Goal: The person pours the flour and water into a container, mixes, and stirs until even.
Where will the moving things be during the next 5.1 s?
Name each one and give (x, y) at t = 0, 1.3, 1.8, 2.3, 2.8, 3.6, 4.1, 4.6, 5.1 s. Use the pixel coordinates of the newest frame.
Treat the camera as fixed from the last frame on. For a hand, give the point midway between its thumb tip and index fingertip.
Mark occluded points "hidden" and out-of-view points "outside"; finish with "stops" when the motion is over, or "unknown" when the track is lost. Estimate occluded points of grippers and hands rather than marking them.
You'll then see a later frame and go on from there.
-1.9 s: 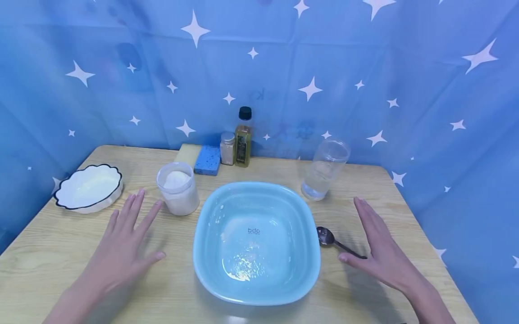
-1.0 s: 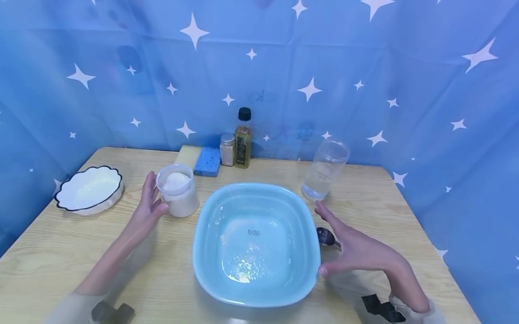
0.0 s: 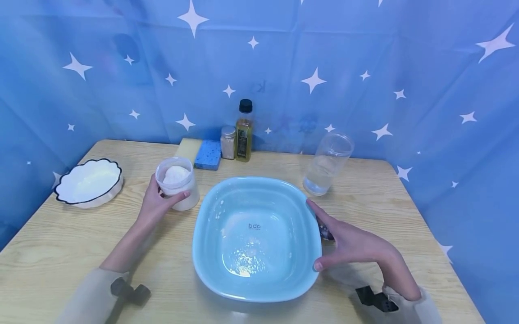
clear plastic jar of flour: (177, 184) (190, 183) (209, 199) (222, 211) (227, 214) (228, 216) (228, 215) (230, 217) (231, 218)
left hand: (182, 180) (197, 181) (217, 201) (233, 212) (239, 216) (241, 217) stops

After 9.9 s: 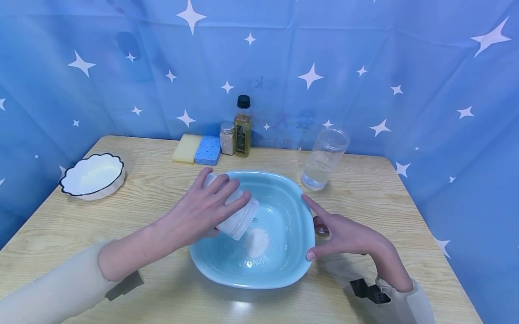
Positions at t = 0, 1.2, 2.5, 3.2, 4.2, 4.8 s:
clear plastic jar of flour: (230, 209) (228, 205) (226, 203) (222, 205) stops

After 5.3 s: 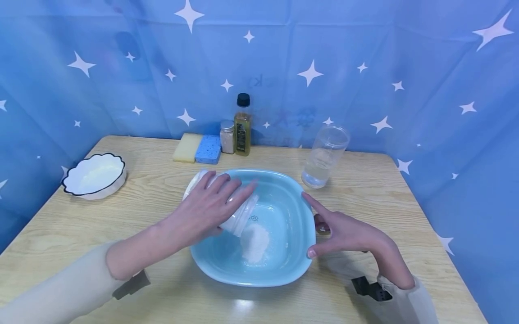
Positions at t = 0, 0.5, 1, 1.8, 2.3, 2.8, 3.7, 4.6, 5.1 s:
clear plastic jar of flour: (222, 203) (221, 203) (221, 202) (195, 171) (151, 171) (155, 178) (162, 184) stops
left hand: (244, 211) (242, 212) (242, 210) (207, 165) (160, 161) (162, 169) (169, 176) (147, 161) (144, 168)

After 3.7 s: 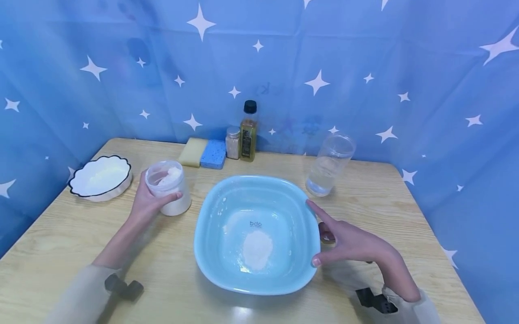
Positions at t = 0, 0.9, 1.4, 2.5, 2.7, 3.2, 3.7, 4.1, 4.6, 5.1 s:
tall clear water cup: (330, 165) (330, 165) (330, 165) (330, 165) (330, 165) (330, 165) (330, 165) (330, 165) (330, 165) (346, 158)
left hand: (175, 180) (154, 165) (153, 171) (210, 224) stops
right hand: (319, 229) (317, 227) (317, 227) (316, 226) (316, 225) (318, 225) (361, 186) (353, 154) (339, 159) (353, 148)

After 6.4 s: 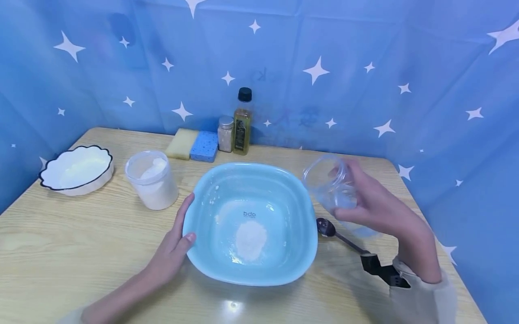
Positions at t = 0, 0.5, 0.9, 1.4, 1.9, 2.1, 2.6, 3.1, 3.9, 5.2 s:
tall clear water cup: (341, 193) (336, 201) (336, 204) (339, 202) (341, 199) (341, 199) (342, 199) (341, 199) (339, 202) (338, 206)
right hand: (341, 191) (326, 196) (326, 199) (323, 194) (325, 193) (325, 193) (325, 193) (324, 193) (319, 198) (314, 203)

